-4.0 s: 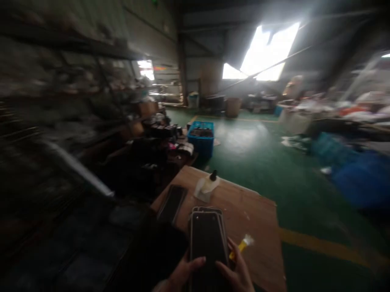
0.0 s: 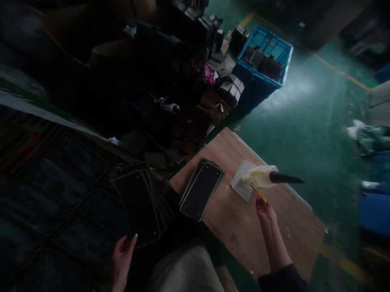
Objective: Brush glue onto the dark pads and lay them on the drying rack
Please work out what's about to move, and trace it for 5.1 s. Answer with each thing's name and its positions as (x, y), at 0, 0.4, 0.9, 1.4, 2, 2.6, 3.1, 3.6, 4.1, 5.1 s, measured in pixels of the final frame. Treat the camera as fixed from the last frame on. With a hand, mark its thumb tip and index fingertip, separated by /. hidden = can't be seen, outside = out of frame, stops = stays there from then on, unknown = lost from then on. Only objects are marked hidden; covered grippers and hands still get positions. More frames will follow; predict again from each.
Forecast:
small glue brush with orange handle: (260, 194) (249, 200) (114, 201) (124, 229) (107, 194) (101, 242) (97, 204) (98, 205) (130, 251) (121, 191)
left hand: (137, 236)/(129, 237) (134, 245)/(130, 247) (125, 250)/(126, 253) (121, 251)/(123, 254) (121, 251)/(123, 254) (120, 252)/(123, 254) (119, 252)/(122, 254) (122, 251)/(125, 250) (123, 252)/(126, 249) (123, 251)/(125, 247)
right hand: (266, 193)/(264, 192) (254, 202)/(252, 202) (124, 213)/(117, 207) (129, 241)/(127, 237) (111, 202)/(110, 196) (105, 240)/(104, 238) (103, 213)/(102, 209) (105, 210)/(102, 206) (136, 259)/(134, 257) (133, 200)/(125, 195)

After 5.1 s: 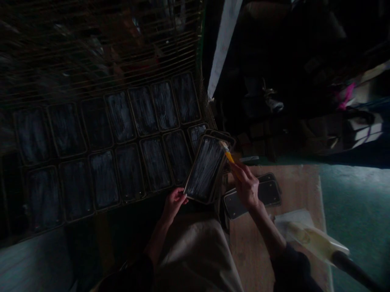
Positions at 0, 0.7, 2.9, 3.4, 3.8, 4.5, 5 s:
small glue brush with orange handle: (229, 157) (225, 175) hidden (227, 165) (223, 148) (198, 189) (207, 159)
dark rectangular pad with tan edge: (206, 169) (195, 170) hidden hidden hidden hidden hidden
dark rectangular pad with tan edge: hidden hidden (191, 162) (201, 164) stops
left hand: (188, 194)/(184, 190) (166, 187)/(173, 177) (109, 174)/(112, 179) (185, 184)/(182, 188) stops
right hand: (235, 173)/(230, 163) (214, 190)/(214, 178) unknown

